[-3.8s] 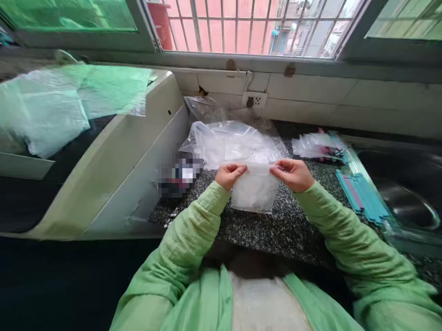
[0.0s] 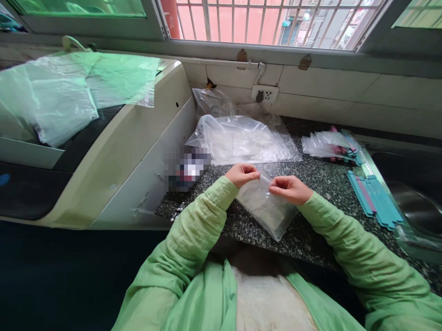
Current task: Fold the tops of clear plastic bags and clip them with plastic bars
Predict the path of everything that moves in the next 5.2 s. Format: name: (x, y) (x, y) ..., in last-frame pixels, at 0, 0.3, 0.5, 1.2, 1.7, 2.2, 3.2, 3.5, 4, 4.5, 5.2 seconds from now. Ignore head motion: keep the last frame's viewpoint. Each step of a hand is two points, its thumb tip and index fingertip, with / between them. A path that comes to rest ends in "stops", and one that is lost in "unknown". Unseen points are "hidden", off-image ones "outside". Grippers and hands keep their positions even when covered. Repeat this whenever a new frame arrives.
small clear plastic bag: (267, 205) (267, 205) (268, 206) (269, 205) (268, 201) (269, 196) (270, 192) (271, 193) (271, 191) (271, 189) (268, 187)
left hand: (266, 176)/(257, 178) (266, 176)/(259, 179) (267, 177)/(259, 179) (267, 179)/(260, 183) (265, 175)/(258, 179) (264, 170)/(257, 175) (263, 169)/(256, 174) (263, 169)/(255, 174) (262, 169)/(256, 174) (260, 167)/(255, 172) (257, 165)/(253, 169)
right hand: (268, 189)/(273, 192) (268, 190)/(273, 193) (268, 190)/(273, 194) (271, 190)/(274, 192) (272, 188)/(275, 192) (276, 184)/(279, 188) (278, 182)/(281, 185) (284, 185)/(286, 187) stops

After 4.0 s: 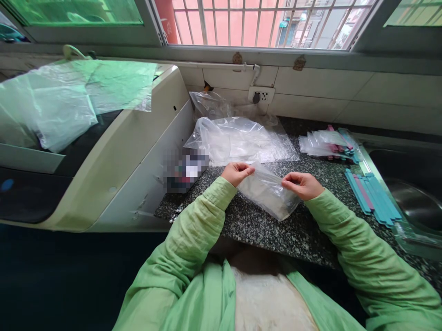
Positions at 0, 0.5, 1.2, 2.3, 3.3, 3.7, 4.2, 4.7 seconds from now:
small clear plastic bag: (268, 191) (268, 189) (265, 187) (266, 184) (268, 194) (268, 198) (270, 204) (271, 207)
left hand: (258, 169)/(253, 174) (257, 167)/(252, 172) (254, 165)/(250, 170) (252, 163)/(248, 169) (260, 171)/(253, 175) (263, 173)/(254, 178) (265, 177)/(255, 181) (267, 179)/(257, 183)
right hand: (279, 183)/(283, 186) (281, 184)/(282, 185) (282, 184)/(285, 187) (286, 182)/(289, 184) (279, 191)/(286, 194) (280, 198)/(289, 200) (279, 201)/(288, 200) (276, 199)/(285, 200)

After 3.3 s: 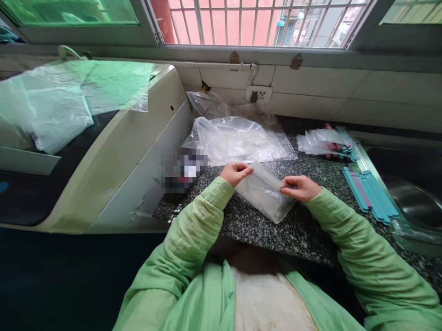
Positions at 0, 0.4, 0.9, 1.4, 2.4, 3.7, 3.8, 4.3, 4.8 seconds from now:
small clear plastic bag: (266, 193) (267, 197) (269, 203) (270, 206) (271, 213) (273, 210) (273, 211) (269, 207) (266, 198)
left hand: (258, 170)/(251, 174) (261, 172)/(252, 177) (263, 176)/(254, 180) (265, 178)/(255, 182) (268, 183)/(257, 187) (266, 185)/(257, 185) (267, 185)/(257, 185) (265, 178)/(255, 179) (265, 177)/(258, 179)
right hand: (277, 190)/(284, 193) (279, 197)/(287, 198) (278, 200)/(286, 199) (274, 198)/(284, 199) (270, 197)/(282, 198) (275, 191)/(278, 191) (274, 191)/(281, 193) (275, 188)/(283, 191) (279, 180)/(280, 182)

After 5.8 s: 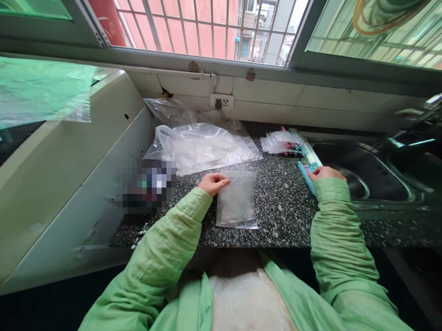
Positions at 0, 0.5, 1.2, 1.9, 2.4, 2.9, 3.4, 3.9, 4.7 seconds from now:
small clear plastic bag: (237, 199) (236, 199) (235, 200) (232, 207) (231, 212) (229, 215) stops
teal plastic sealing clip: (307, 178) (307, 178) (253, 173) (235, 179) (234, 182) stops
right hand: (306, 172)/(312, 177) (302, 181)/(312, 182) (258, 177)/(259, 176) (243, 182)/(243, 180) (243, 184)/(242, 182) (242, 186)/(242, 184) (238, 190)/(244, 190) stops

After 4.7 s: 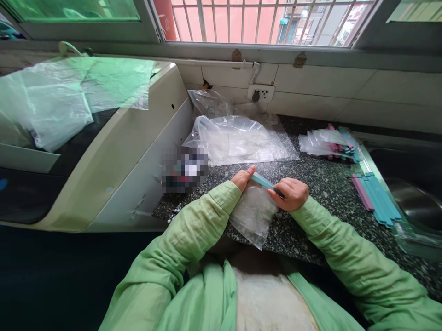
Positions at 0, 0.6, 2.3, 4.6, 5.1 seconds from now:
small clear plastic bag: (253, 214) (254, 214) (256, 209) (255, 197) (254, 193)
teal plastic sealing clip: (267, 184) (267, 184) (269, 180) (289, 178) (289, 175)
left hand: (258, 163)/(259, 184) (256, 163)/(260, 185) (255, 163)/(251, 179) (243, 157)/(245, 165) (240, 155)/(243, 162)
right hand: (268, 189)/(276, 192) (269, 188)/(277, 193) (273, 185)/(279, 186) (302, 177)/(304, 176) (309, 175)/(308, 172)

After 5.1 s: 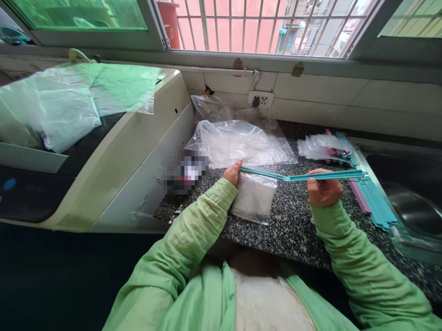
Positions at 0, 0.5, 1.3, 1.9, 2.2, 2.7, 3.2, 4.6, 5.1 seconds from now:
small clear plastic bag: (254, 196) (254, 194) (255, 194) (253, 197) (256, 195) (263, 195) (260, 195) stops
left hand: (241, 158)/(244, 165) (237, 155)/(243, 162) (239, 156)/(242, 163) (243, 155)/(249, 167) (254, 168)/(251, 171) (258, 175)/(254, 173) (258, 173)/(253, 173) (255, 168)/(249, 170) (255, 167)/(250, 170)
right hand: (307, 178)/(306, 175) (310, 174)/(309, 171) (306, 174)/(302, 171) (285, 181)/(286, 178) (289, 178)/(291, 176) (288, 175)/(288, 175) (288, 180)/(289, 178) (282, 187)/(284, 182) (284, 187)/(288, 181)

